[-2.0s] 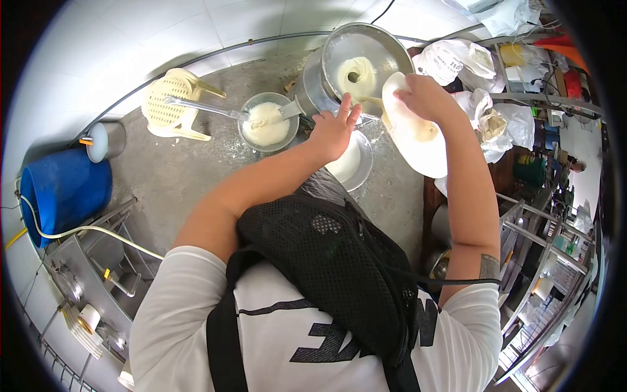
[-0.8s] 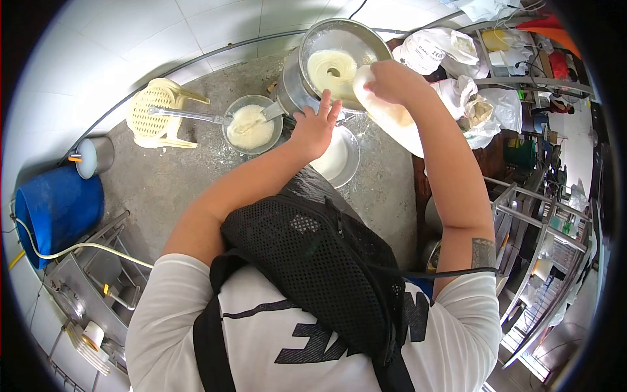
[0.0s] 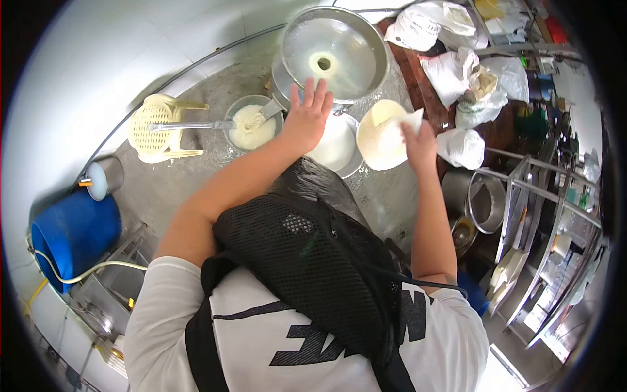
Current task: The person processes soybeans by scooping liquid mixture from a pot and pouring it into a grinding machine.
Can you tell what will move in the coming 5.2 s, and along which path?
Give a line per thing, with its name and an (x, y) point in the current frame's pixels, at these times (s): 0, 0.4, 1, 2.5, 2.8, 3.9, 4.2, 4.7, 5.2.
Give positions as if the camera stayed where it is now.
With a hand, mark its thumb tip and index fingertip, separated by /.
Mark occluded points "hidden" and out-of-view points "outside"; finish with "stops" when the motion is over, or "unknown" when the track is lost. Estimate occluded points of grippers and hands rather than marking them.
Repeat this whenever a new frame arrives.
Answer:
white plastic jug scoop: (385, 135) (359, 162) (360, 149) (108, 280) (122, 320) (135, 350) stops
left hand: (322, 117)/(330, 93) (328, 116)/(335, 85) (323, 115)/(332, 87) (112, 286)/(115, 288) (120, 326)/(124, 329) (140, 315)/(150, 323) (176, 271)/(180, 269) (213, 209)/(211, 193) (298, 196)/(299, 193)
right hand: (403, 125)/(410, 128) (369, 167)/(374, 164) (363, 162)/(368, 159) (104, 283)/(104, 278) (83, 232)/(85, 225) (86, 252)/(85, 247) (121, 303)/(121, 299) (190, 313)/(187, 313) (286, 305)/(283, 305)

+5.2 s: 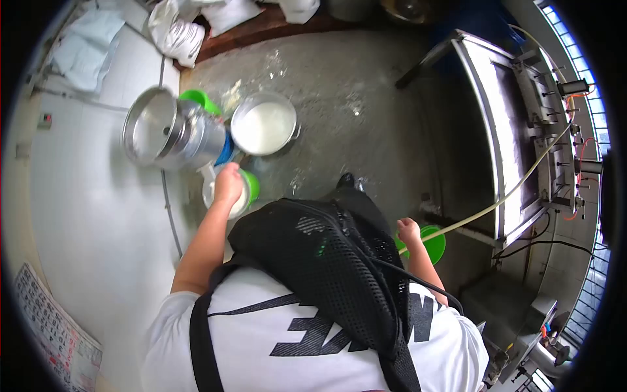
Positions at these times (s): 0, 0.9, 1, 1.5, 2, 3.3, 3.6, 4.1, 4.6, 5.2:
long metal ladle: hidden outside outside outside outside (253, 326) (264, 386) outside outside outside
left hand: (236, 171)/(236, 169) (320, 2)/(312, 7) outside/(314, 1) outside (349, 12)/(354, 21) (373, 316)/(381, 309) outside/(395, 391) outside outside outside
right hand: (397, 220)/(398, 224) (422, 36)/(425, 40) (420, 31)/(424, 35) outside outside (240, 295)/(236, 287) (248, 365)/(244, 361) outside outside outside

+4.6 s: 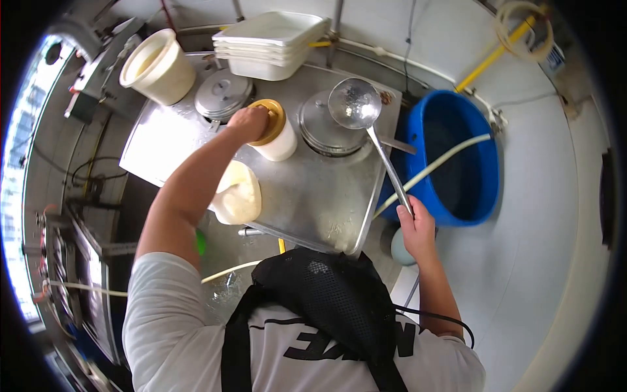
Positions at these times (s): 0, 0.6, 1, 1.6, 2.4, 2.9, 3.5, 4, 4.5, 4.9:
long metal ladle: (377, 145) (334, 112) (274, 126) (300, 124) (194, 267) outside outside (252, 375) (372, 280) (422, 260)
round yellow lid: (265, 122) (183, 86) (168, 277) (241, 325) (316, 373) (343, 391) outside outside (287, 329) (367, 268)
white plastic canister: (277, 142) (270, 127) stops
left hand: (265, 121)/(262, 119) (177, 81)/(174, 89) (162, 275)/(167, 271) (236, 328)/(241, 328) (313, 377)/(314, 375) outside/(347, 390) outside outside (289, 331)/(286, 332) (363, 271)/(354, 272)
right hand: (401, 209)/(404, 199) (383, 142)/(380, 128) (308, 115)/(312, 117) (344, 110)/(343, 112) (225, 217)/(221, 215) (257, 388)/(259, 386) outside (260, 362)/(258, 357) (393, 285)/(391, 281) (425, 268)/(426, 268)

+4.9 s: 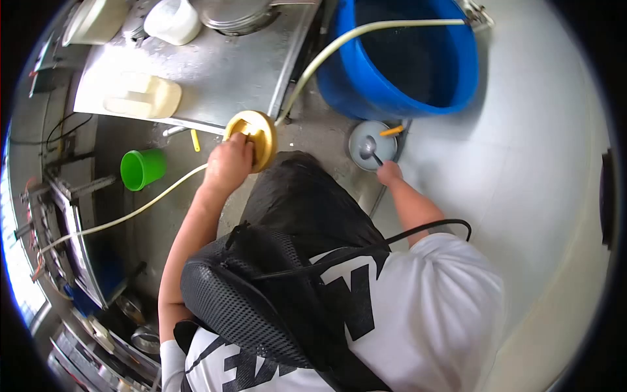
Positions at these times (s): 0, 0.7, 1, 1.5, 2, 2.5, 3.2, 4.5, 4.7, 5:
white plastic jug scoop: (143, 96) (143, 96) (143, 96) (143, 96) (117, 111) (129, 255) (210, 325) (227, 302) (222, 310) (212, 330)
round yellow lid: (251, 140) (176, 90) (174, 1) (149, 21) (157, 26) stops
left hand: (249, 145)/(240, 148) (156, 116)/(146, 107) (117, 178)/(110, 173) (152, 253)/(152, 253) (193, 285)/(196, 285) (222, 340)/(225, 342) (226, 365)/(235, 370) stops
right hand: (380, 166)/(382, 167) (179, 72)/(180, 55) outside (137, 22)/(146, 13) (108, 118)/(108, 103) (117, 262)/(117, 257) (209, 328)/(207, 326) (224, 307)/(223, 305) (218, 314)/(217, 311) (205, 334)/(204, 332)

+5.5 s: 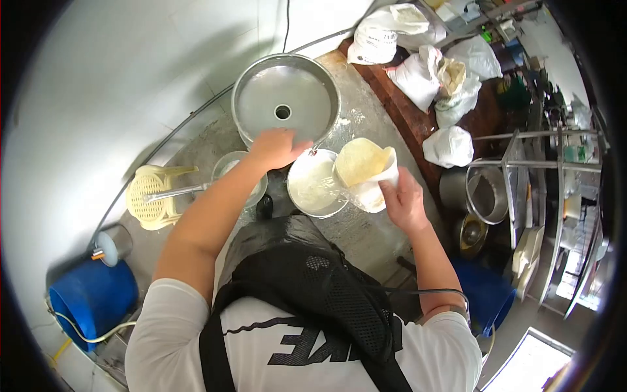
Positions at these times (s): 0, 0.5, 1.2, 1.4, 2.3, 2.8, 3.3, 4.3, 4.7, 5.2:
white plastic jug scoop: (366, 174) (344, 151) (343, 155) (341, 152) (339, 154) (340, 154) (338, 152) (341, 152) stops
left hand: (307, 149)/(289, 142) (290, 138)/(286, 140) (290, 139)/(285, 142) (290, 139)/(284, 142) (296, 162)/(289, 142) stops
right hand: (382, 181)/(388, 172) (344, 131)/(354, 113) (339, 129)/(344, 112) (339, 128)/(341, 112) (337, 125)/(340, 113) (335, 124)/(338, 111) (328, 123)/(332, 111) (325, 121)/(333, 110) stops

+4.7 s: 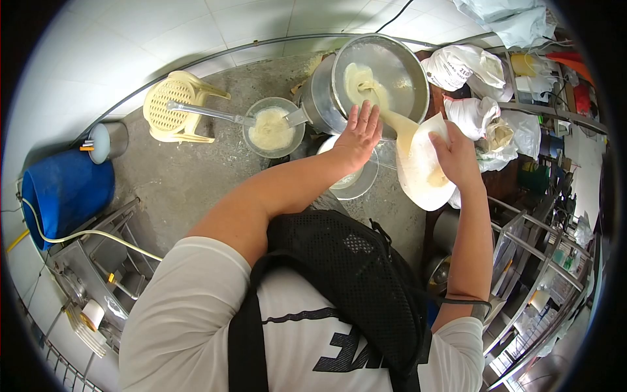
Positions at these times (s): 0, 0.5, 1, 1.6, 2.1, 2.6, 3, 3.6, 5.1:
white plastic jug scoop: (424, 163) (427, 160) (432, 162) (434, 158) (433, 156) (441, 155) (437, 167) (378, 196) (339, 167)
left hand: (367, 141)/(379, 121) (367, 141)/(379, 120) (369, 141)/(380, 121) (368, 140)/(379, 121) (370, 141)/(379, 122) (370, 142)/(380, 122) (373, 142)/(381, 123) (389, 151)/(385, 126) (367, 141)/(368, 126)
right hand: (434, 134)/(440, 128) (432, 131)/(441, 129) (431, 131)/(440, 130) (427, 123)/(437, 124) (422, 121)/(431, 117) (426, 124)/(435, 121) (449, 149)/(457, 149) (380, 205)/(383, 204) (335, 157)/(336, 157)

